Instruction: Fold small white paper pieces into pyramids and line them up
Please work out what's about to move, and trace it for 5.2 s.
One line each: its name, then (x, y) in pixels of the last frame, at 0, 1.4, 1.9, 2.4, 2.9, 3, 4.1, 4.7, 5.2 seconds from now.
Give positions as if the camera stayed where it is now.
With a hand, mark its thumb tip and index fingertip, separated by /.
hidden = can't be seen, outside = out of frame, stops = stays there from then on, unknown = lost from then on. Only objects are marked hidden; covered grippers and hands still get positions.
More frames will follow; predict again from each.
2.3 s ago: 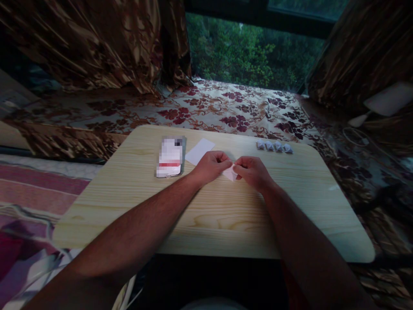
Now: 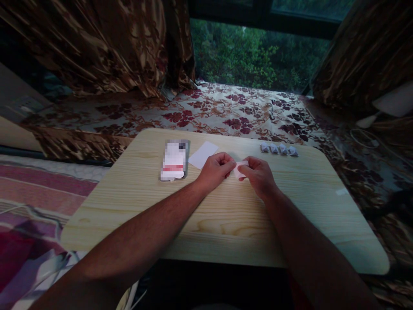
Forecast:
small folded white paper: (241, 170) (240, 169) (239, 169) (239, 168) (239, 168) (239, 168) (237, 165) (237, 160) (239, 162)
right hand: (237, 167)/(239, 169) (236, 167)/(239, 168) (235, 167)/(238, 170) (236, 170)/(238, 171) (236, 169)/(238, 173) (236, 169)/(238, 173) (255, 153)/(249, 153) (255, 151)/(247, 154) (244, 159)/(246, 160)

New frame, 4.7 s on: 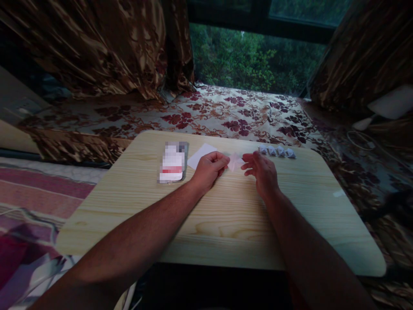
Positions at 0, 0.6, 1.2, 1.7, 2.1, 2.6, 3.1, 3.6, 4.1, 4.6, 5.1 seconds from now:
left hand: (231, 159)/(226, 163) (238, 168)/(233, 168) (237, 167)/(233, 169) (235, 164)/(232, 160) (237, 167)/(231, 168) (234, 165)/(231, 166) (235, 166)/(232, 168) stops
right hand: (253, 153)/(245, 157) (242, 162)/(244, 162) (239, 165)/(238, 164) (236, 169)/(236, 162) (238, 166)/(240, 161) (237, 167)/(238, 163) (238, 168)/(238, 168) (237, 167)/(237, 168) (238, 167)/(236, 166) (238, 169)/(233, 170) (238, 169)/(233, 171)

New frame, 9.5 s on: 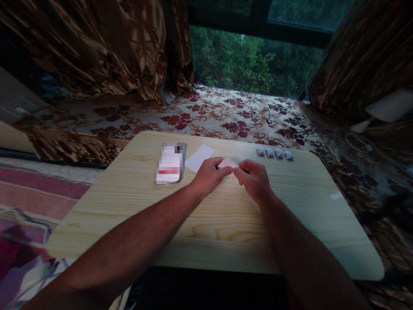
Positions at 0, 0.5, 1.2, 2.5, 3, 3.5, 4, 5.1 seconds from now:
small folded white paper: (228, 164) (229, 163) (231, 167) (228, 173) (232, 183) (234, 187) stops
left hand: (233, 169)/(231, 171) (233, 168)/(231, 171) (233, 166)/(230, 169) (232, 169)/(230, 164) (234, 179)/(232, 170) (234, 183)/(235, 172) stops
right hand: (234, 170)/(236, 174) (234, 170)/(237, 175) (236, 171)/(239, 175) (235, 173)/(233, 172) (237, 177)/(236, 177) (237, 180)/(237, 180) stops

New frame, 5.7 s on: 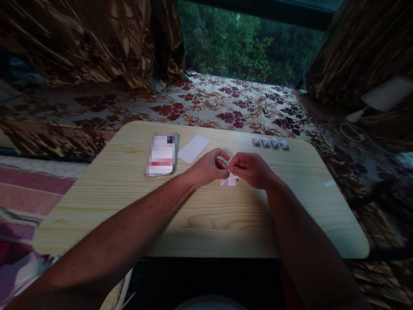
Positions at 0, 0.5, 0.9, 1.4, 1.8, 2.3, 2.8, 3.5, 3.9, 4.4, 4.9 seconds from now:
small folded white paper: (229, 179) (230, 179) (230, 180) (230, 180) (231, 178) (229, 164) (228, 155) stops
left hand: (229, 176)/(229, 161) (230, 176)/(230, 161) (230, 177)/(230, 162) (234, 175)/(230, 161) (232, 175)/(231, 162) (232, 170)/(227, 155) (231, 162)/(228, 158) (230, 163)/(228, 161) (232, 163)/(229, 160) (232, 160)/(228, 159) (229, 158)/(228, 161)
right hand: (229, 170)/(231, 171) (230, 170)/(230, 171) (230, 171)/(231, 169) (231, 171)/(232, 167) (231, 170)/(232, 167) (233, 161)/(236, 158) (233, 159)/(237, 151) (232, 160)/(236, 165) stops

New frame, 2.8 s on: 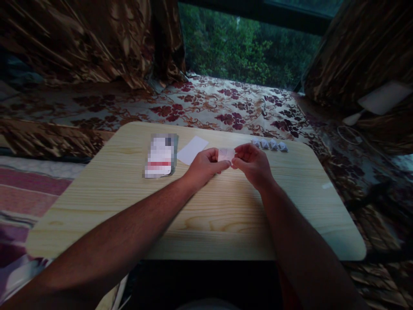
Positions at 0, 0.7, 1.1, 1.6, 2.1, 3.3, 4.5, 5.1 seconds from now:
small folded white paper: (226, 157) (226, 157) (226, 157) (224, 156) (224, 156) (220, 163) stops
left hand: (230, 163)/(227, 159) (229, 164)/(226, 162) (230, 165)/(228, 162) (230, 162)/(227, 161) (228, 160)/(227, 163) (223, 169)/(222, 170) stops
right hand: (231, 161)/(235, 153) (231, 162)/(235, 167) (231, 162)/(236, 167) (230, 162)/(234, 168) (229, 163)/(233, 169) (228, 169)/(231, 173) (229, 166)/(230, 168) (229, 166)/(230, 169)

